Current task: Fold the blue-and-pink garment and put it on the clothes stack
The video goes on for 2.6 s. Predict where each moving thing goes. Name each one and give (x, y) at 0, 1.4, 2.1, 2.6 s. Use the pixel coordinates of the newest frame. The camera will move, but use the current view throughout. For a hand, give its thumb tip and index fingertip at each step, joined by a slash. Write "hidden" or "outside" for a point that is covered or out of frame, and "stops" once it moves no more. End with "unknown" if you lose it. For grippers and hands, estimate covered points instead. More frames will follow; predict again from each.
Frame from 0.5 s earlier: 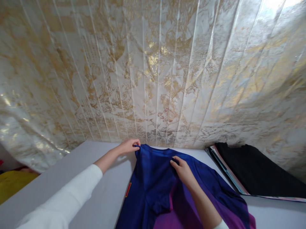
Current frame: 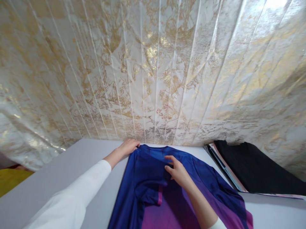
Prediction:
blue-and-pink shirt: (172, 197) (174, 204) (181, 200) (183, 194)
left hand: (139, 149)/(140, 145) (132, 193)/(140, 177) outside/(139, 211) (146, 164)/(143, 153)
right hand: (166, 167)/(164, 158) (169, 169)/(165, 162) (148, 182)/(147, 168) (154, 179)/(154, 165)

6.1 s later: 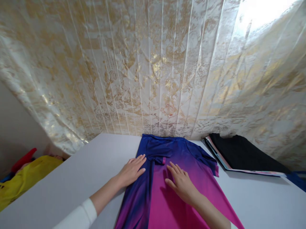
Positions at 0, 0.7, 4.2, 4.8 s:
blue-and-pink shirt: (171, 188) (171, 181) (174, 196) (173, 183)
left hand: (143, 169)/(147, 159) (149, 148)/(149, 143) unknown
right hand: (168, 180)/(167, 168) (166, 155)/(169, 147) outside/(133, 215) (140, 156)/(143, 148)

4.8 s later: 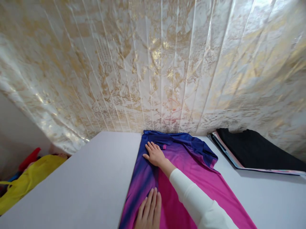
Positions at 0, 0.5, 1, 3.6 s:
blue-and-pink shirt: (178, 183) (176, 179) (179, 181) (167, 195)
left hand: (159, 214)/(160, 197) (148, 173)/(146, 160) (150, 174)/(149, 161) outside
right hand: (142, 155)/(145, 146) (142, 151)/(143, 144) (201, 160)/(201, 155) outside

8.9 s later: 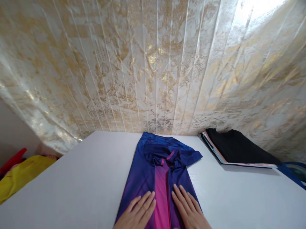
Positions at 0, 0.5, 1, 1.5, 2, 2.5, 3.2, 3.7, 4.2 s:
blue-and-pink shirt: (162, 184) (162, 169) (161, 165) (159, 162) (159, 163) (161, 165) (161, 166) (160, 164) (164, 161)
left hand: (148, 222)/(157, 204) (145, 161)/(149, 152) (144, 133)/(143, 132) (142, 130)/(144, 131) (144, 133)/(144, 134) (144, 133)/(144, 134) (147, 132)/(148, 133) (144, 136)/(143, 135) (161, 165)/(164, 161)
right hand: (176, 219)/(172, 194) (185, 160)/(181, 153) (176, 135)/(175, 134) (165, 143)/(169, 145) (168, 142)/(167, 143) (167, 143)/(167, 142) (169, 145)/(167, 142) stops

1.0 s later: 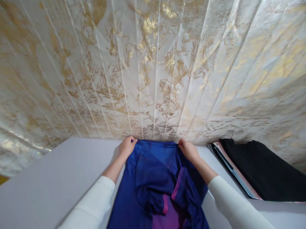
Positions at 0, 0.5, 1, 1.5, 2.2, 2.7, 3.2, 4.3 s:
blue-and-pink shirt: (160, 194) (157, 196) (156, 197) (159, 199) (160, 200) (159, 197) (166, 198) (164, 202)
left hand: (138, 143)/(136, 141) (134, 140)/(137, 141) (137, 145)/(136, 146) (137, 144)/(137, 146) (141, 143)/(143, 144) (137, 149)/(135, 147) (160, 213)/(165, 204) (131, 209)/(149, 193)
right hand: (180, 147)/(179, 146) (166, 163)/(171, 166) (170, 161)/(169, 162) (169, 162)/(168, 159) (172, 165)/(168, 159) (173, 165)/(167, 159) (173, 165)/(168, 159) (157, 206)/(154, 196)

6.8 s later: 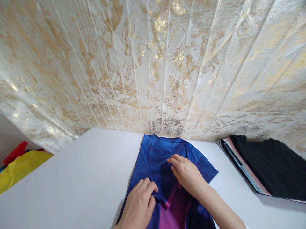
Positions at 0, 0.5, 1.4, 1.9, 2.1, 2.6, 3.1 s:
blue-and-pink shirt: (167, 188) (167, 188) (168, 191) (168, 190) (167, 190) (167, 191) (166, 198)
left hand: (146, 197)/(157, 196) (145, 197)/(154, 190) (156, 228)/(161, 201) (151, 222)/(155, 197) (153, 225)/(156, 198) (149, 224)/(156, 208) outside/(158, 212)
right hand: (172, 167)/(165, 163) (158, 182)/(156, 168) (160, 192)/(156, 192) (162, 199)/(152, 189) (165, 185)/(155, 175) (146, 177)/(139, 164) (128, 183)/(130, 162)

